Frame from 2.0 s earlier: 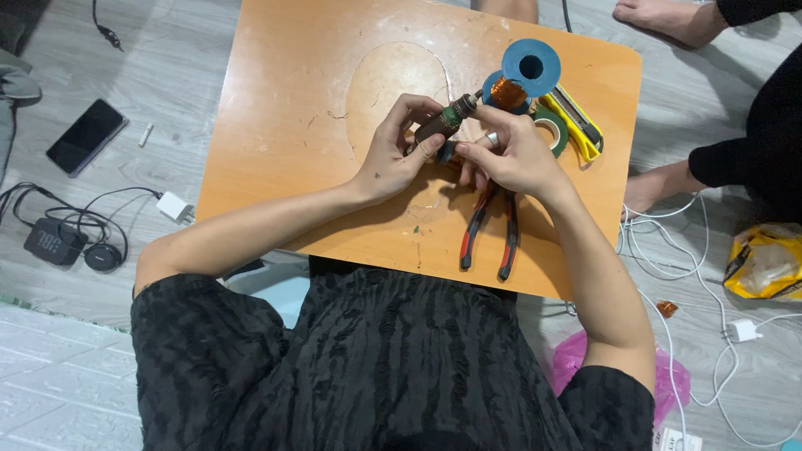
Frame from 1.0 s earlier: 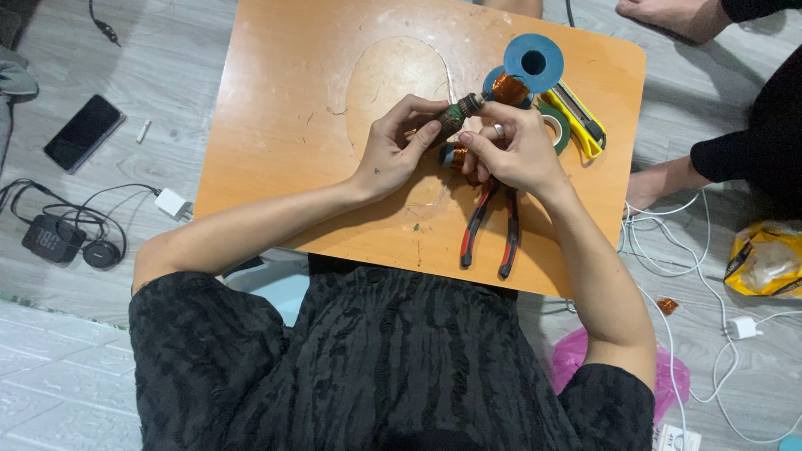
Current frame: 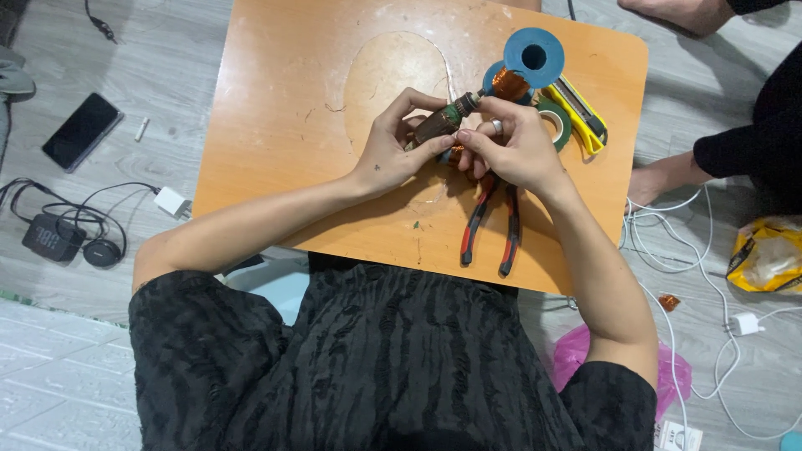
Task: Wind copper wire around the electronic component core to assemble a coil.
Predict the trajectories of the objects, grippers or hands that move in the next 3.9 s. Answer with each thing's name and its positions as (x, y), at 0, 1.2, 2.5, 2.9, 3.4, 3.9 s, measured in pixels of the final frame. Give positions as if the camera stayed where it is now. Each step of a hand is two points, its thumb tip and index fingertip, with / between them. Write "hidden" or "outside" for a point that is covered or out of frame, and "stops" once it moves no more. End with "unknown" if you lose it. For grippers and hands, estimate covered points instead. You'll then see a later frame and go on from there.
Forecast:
small spool of copper wire: (462, 155) (454, 169) (474, 179) stops
left hand: (452, 140)/(444, 102) (428, 112)/(441, 86) (432, 114)/(440, 88) (441, 122)/(445, 99) (446, 126)/(448, 97) (442, 121)/(446, 101)
right hand: (461, 138)/(451, 112) (453, 132)/(462, 92) (455, 127)/(455, 122) (452, 127)/(459, 107) (453, 129)/(452, 103) (453, 130)/(456, 129)

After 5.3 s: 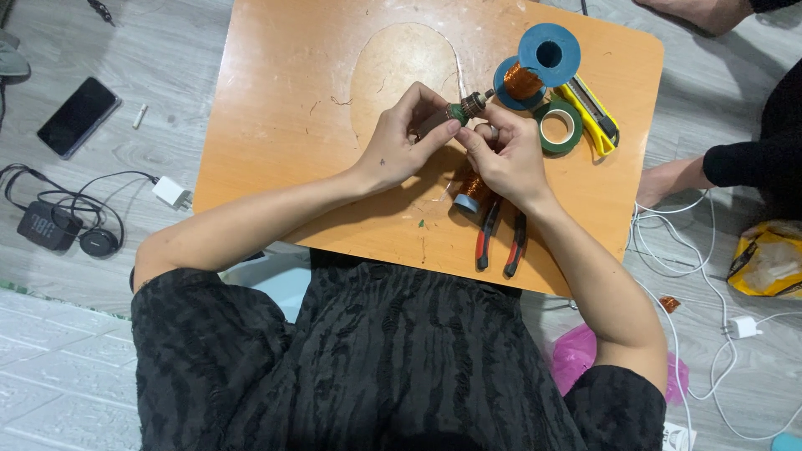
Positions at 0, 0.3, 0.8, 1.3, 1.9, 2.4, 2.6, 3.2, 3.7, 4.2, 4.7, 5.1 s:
left hand: (456, 125)/(444, 116) (453, 120)/(449, 122) (442, 112)/(449, 126) (441, 113)/(448, 134) (439, 116)/(446, 138) (452, 131)/(450, 129) (444, 119)/(447, 133) (440, 112)/(443, 133) (441, 120)/(443, 131) (448, 116)/(452, 129) (444, 124)/(445, 133) (443, 126)/(440, 139)

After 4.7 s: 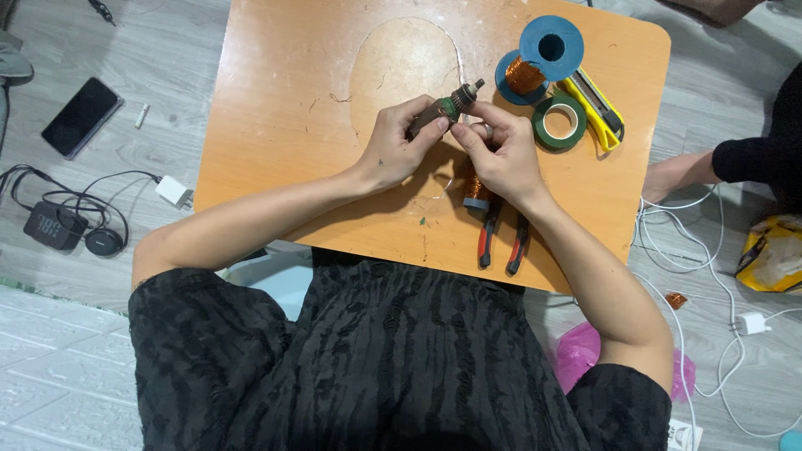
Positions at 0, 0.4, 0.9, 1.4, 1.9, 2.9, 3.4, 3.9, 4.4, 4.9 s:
left hand: (447, 118)/(448, 128) (446, 121)/(443, 135) (454, 115)/(454, 115) (442, 106)/(448, 127) (453, 116)/(451, 118) (453, 114)/(455, 121) (444, 102)/(446, 127) (452, 111)/(447, 117) (443, 100)/(441, 130) (454, 113)/(450, 115)
right hand: (454, 125)/(447, 105) (451, 129)/(444, 108) (462, 118)/(459, 96) (455, 121)/(446, 99) (460, 118)/(453, 94) (460, 118)/(455, 87) (457, 120)/(450, 94) (460, 119)/(452, 91) (455, 123)/(442, 95) (461, 117)/(451, 87)

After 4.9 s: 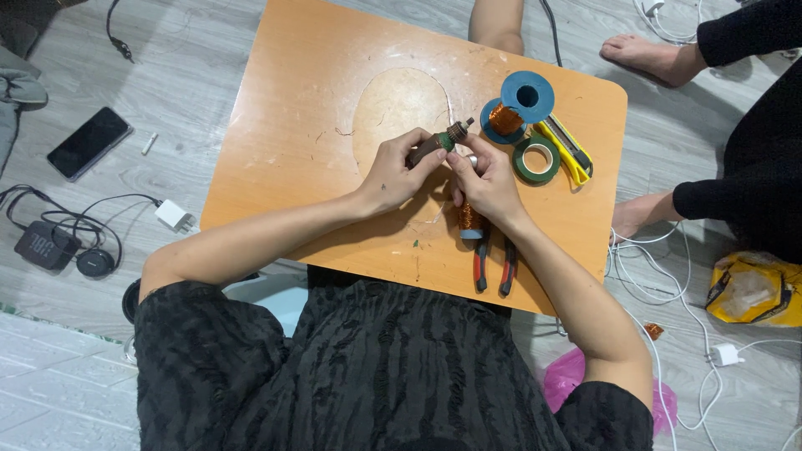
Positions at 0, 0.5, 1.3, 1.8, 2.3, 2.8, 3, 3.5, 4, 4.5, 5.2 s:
motor armature core with green tape: (437, 145) (435, 147) (439, 141) (441, 144) (442, 144) (436, 147) (433, 146) (435, 148) (431, 145) (413, 132) (413, 132)
small spool of copper wire: (471, 217) (471, 219) (469, 213) (469, 216) (470, 214) (469, 210) (469, 209) (470, 208) (470, 208) (456, 179) (455, 171)
left hand: (444, 152)/(440, 154) (432, 145)/(438, 164) (444, 145)/(439, 145) (435, 141)/(447, 153) (441, 146)/(447, 156) (435, 143)/(443, 169) (431, 142)/(437, 169) (432, 144)/(435, 175) (441, 153)/(437, 157) (418, 126)/(430, 140) (417, 130)/(431, 144)
right hand: (450, 156)/(441, 130) (449, 159)/(438, 134) (452, 154)/(446, 133) (448, 155)/(439, 130) (452, 153)/(444, 132) (445, 158)/(438, 140) (445, 163)/(437, 140) (445, 158)/(435, 140) (447, 157)/(439, 135) (430, 188)/(454, 113) (430, 182)/(449, 116)

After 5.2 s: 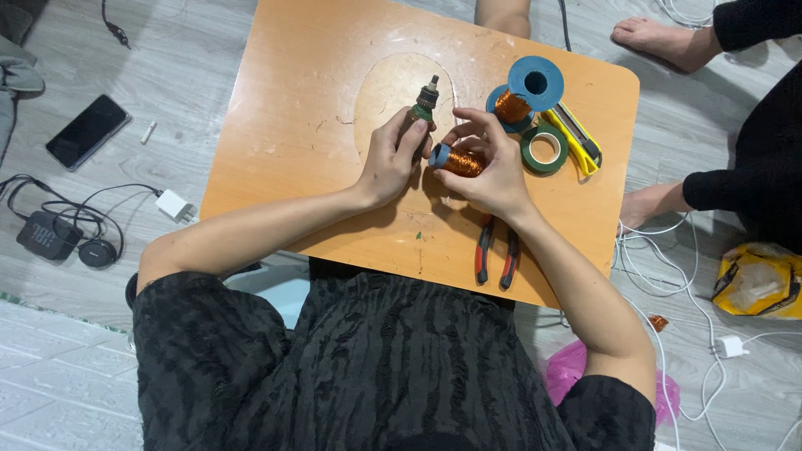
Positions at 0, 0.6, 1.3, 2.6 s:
left hand: (421, 119)/(436, 133) (419, 118)/(434, 133) (421, 127)/(435, 144) (424, 141)/(433, 146)
right hand: (434, 172)/(454, 104) (446, 164)/(441, 122) (446, 157)/(445, 120) (449, 142)/(445, 137)

